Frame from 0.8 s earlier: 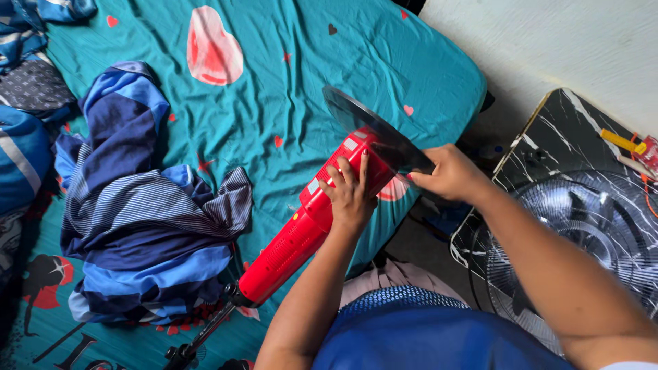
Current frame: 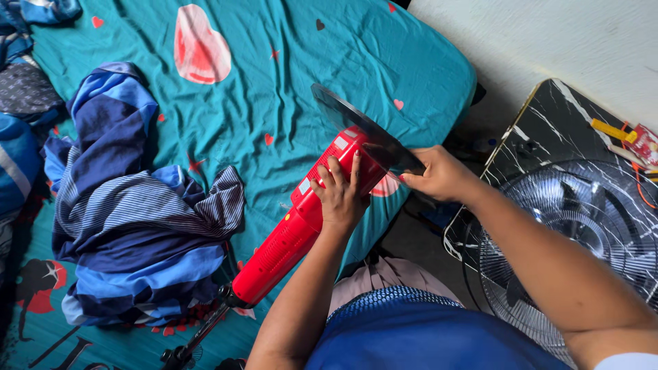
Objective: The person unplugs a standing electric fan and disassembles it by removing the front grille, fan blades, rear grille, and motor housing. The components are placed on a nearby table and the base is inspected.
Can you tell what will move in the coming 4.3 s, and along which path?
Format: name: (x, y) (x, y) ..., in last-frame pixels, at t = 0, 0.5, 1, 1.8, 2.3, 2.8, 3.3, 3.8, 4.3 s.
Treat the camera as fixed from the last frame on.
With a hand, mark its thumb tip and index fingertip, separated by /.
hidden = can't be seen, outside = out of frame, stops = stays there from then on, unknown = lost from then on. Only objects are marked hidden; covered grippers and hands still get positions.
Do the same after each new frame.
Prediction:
red fan stand with round black base: (305, 216) (299, 216) (306, 218) (299, 215) (302, 212) (292, 203) (290, 194) stops
left hand: (365, 196)/(355, 153) (360, 196)/(337, 150) (341, 204)/(329, 146) (357, 194)/(343, 147) (360, 191)/(341, 147) (345, 191)/(324, 152) (334, 190)/(325, 166) (338, 187)/(324, 163) (342, 190)/(326, 164)
right hand: (401, 176)/(392, 162) (413, 212)/(421, 174) (395, 194)/(417, 193) (385, 169)/(400, 157) (382, 164)/(402, 162) (404, 152)/(395, 154) (361, 138)/(363, 143) (355, 158)/(352, 135) (356, 159)/(360, 141)

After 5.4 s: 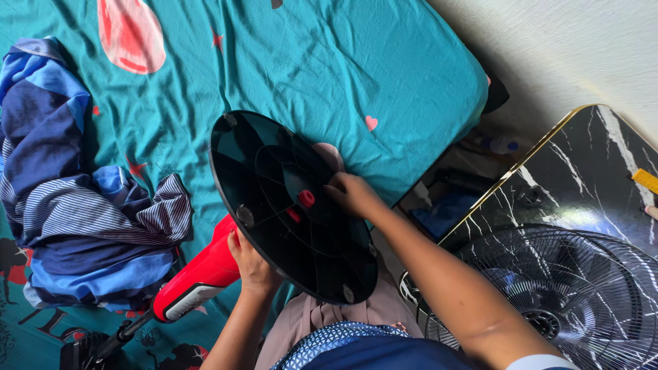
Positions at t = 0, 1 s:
red fan stand with round black base: (222, 257) (276, 292)
left hand: (283, 245)/(274, 223) (310, 295)/(273, 246)
right hand: (327, 189)/(332, 188) (386, 319)/(405, 273)

